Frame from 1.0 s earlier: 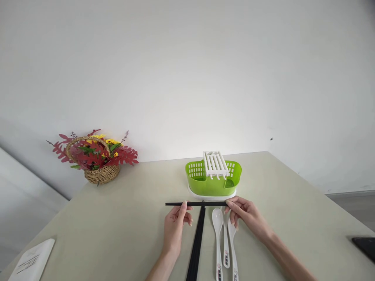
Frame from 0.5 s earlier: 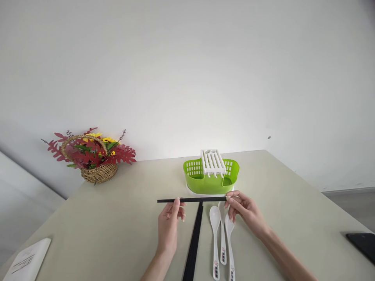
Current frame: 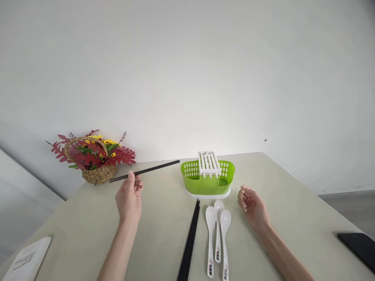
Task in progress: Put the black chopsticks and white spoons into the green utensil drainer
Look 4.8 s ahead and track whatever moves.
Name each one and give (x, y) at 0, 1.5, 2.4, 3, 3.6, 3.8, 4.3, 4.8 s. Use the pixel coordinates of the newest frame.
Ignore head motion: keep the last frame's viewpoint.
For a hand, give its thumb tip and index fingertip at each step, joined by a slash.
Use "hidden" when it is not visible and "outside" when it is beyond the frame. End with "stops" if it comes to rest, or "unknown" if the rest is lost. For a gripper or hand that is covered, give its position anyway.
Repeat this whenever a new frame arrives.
pair of black chopsticks: (145, 170) (196, 160) stops
pair of black chopsticks: (187, 240) (187, 240) (187, 240) (188, 235) (160, 233) (159, 232) (142, 205) (144, 183)
left hand: (135, 172)/(136, 177) (179, 157)/(178, 161) (199, 217)/(195, 217) (195, 216)/(194, 213) (178, 213)/(174, 210) (173, 210)/(171, 209) (156, 196)/(158, 199) (147, 184)/(145, 183)
right hand: (244, 187)/(242, 189) (237, 188)/(235, 191) (230, 192)/(229, 195) stops

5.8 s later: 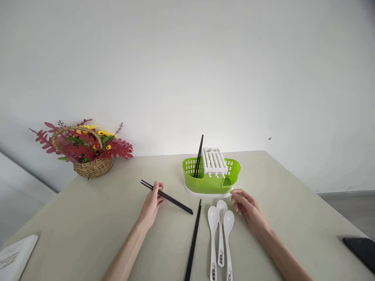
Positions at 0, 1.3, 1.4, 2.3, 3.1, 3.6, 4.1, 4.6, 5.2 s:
pair of black chopsticks: (167, 197) (193, 205) (193, 204) (196, 198) (195, 198) (195, 198) (194, 197) (159, 174) (184, 154)
left hand: (160, 181)/(162, 190) (183, 199)/(188, 209) (184, 198)/(190, 205) (183, 196)/(188, 200) (183, 197)/(185, 199) (182, 195)/(185, 199) (180, 194)/(183, 199) (143, 175)/(146, 178) (186, 147)/(182, 156)
right hand: (234, 193)/(231, 196) (225, 203)/(222, 205) (225, 202)/(223, 206) (227, 200)/(225, 205) (227, 201)/(225, 207) (227, 201)/(225, 208) (229, 200)/(223, 206) (236, 193)/(230, 200) (233, 193)/(230, 201)

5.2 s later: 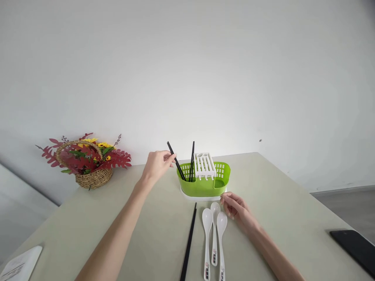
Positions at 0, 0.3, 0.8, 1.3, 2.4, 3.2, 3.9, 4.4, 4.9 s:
pair of black chopsticks: (176, 162) (185, 162) (188, 162) stops
pair of black chopsticks: (189, 242) (189, 242) (189, 242) (189, 242) (188, 236) (189, 203) (192, 201) stops
left hand: (178, 155)/(175, 163) (186, 157)/(183, 165) (192, 158)/(189, 161) (186, 159)/(185, 158) (182, 240)/(189, 241) (182, 199)/(184, 200) (186, 199)/(185, 199) (190, 200)/(191, 201) (192, 202)/(192, 206)
right hand: (224, 196)/(222, 204) (224, 195)/(222, 203) (224, 194)/(222, 202) (224, 194)/(222, 203) (224, 195)/(224, 203) (225, 198)/(221, 206) (220, 206)/(212, 203) (220, 206)/(214, 205) (221, 201)/(218, 206)

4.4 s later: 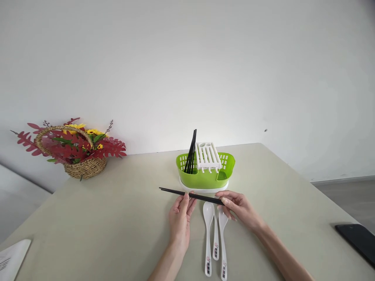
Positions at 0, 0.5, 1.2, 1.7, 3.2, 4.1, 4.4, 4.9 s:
pair of black chopsticks: (193, 196) (193, 195) (193, 195) (191, 195) (171, 144) (185, 151) stops
left hand: (189, 193)/(189, 193) (192, 195)/(191, 199) (192, 195)/(192, 198) (191, 195)/(191, 198) (177, 145)/(171, 148) (187, 150)/(184, 152) (178, 150)/(176, 151) (159, 183)/(161, 187)
right hand: (222, 199)/(215, 197) (223, 195)/(219, 199) (225, 192)/(220, 200) (222, 192)/(219, 199) (230, 193)/(227, 198) (227, 189)/(223, 192) (227, 188)/(224, 196) (225, 200)/(225, 201)

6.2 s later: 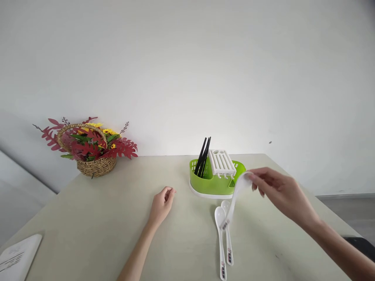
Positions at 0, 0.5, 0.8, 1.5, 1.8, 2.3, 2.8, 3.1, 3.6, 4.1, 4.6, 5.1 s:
white spoon with patterned handle: (233, 201) (203, 160) (198, 165) (196, 165) (196, 166) (195, 166) (196, 166) (196, 165) (193, 165) hidden hidden hidden
right hand: (249, 177)/(246, 177) (214, 148)/(211, 149) (202, 155)/(202, 161) (194, 163)/(191, 164) (191, 162)/(189, 164) (189, 156)/(192, 158) (194, 159)/(190, 159) (193, 159)/(189, 158) (188, 162)/(186, 157) (187, 163)/(188, 159) (188, 165)/(189, 163) (187, 164)/(189, 158)

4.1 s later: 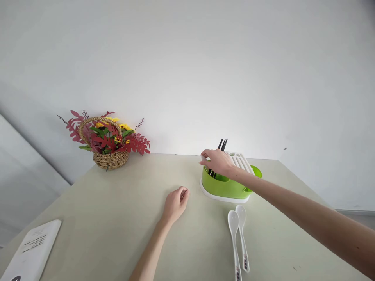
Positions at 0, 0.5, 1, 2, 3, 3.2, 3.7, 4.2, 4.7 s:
white spoon with patterned handle: (243, 237) (243, 237) (243, 237) (243, 237) (255, 239) (254, 227) (230, 157) (212, 168) hidden
right hand: (201, 161)/(202, 157) (202, 163)/(203, 161) (202, 162)/(203, 156) (254, 214)/(248, 210) (249, 210)/(260, 215) (252, 196)/(261, 204) (243, 144)/(243, 148) (219, 164)/(221, 170) (214, 169)/(213, 171)

